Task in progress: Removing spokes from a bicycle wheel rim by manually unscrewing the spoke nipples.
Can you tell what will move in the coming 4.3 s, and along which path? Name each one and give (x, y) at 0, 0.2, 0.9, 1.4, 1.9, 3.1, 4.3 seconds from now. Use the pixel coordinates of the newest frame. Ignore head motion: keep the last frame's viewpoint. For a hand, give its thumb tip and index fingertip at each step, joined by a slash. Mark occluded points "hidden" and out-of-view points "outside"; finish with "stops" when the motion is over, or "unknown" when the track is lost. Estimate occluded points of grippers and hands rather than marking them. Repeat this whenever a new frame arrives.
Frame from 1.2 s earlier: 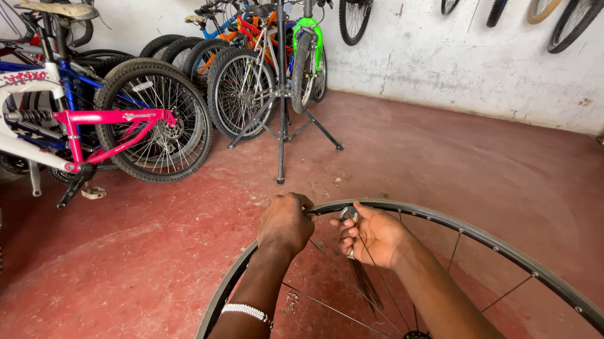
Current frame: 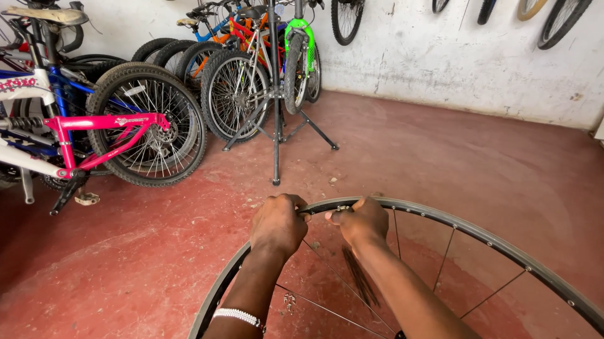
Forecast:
small round metal spoke wrench: (343, 209) (342, 209) (339, 213) (349, 220) (341, 216) (343, 212) (348, 212)
right hand: (330, 218)/(344, 217) (336, 219)/(349, 212) (339, 209)/(345, 214) (355, 214)/(351, 220) (349, 211)/(345, 217) (337, 219)/(347, 220) (339, 215)/(353, 212)

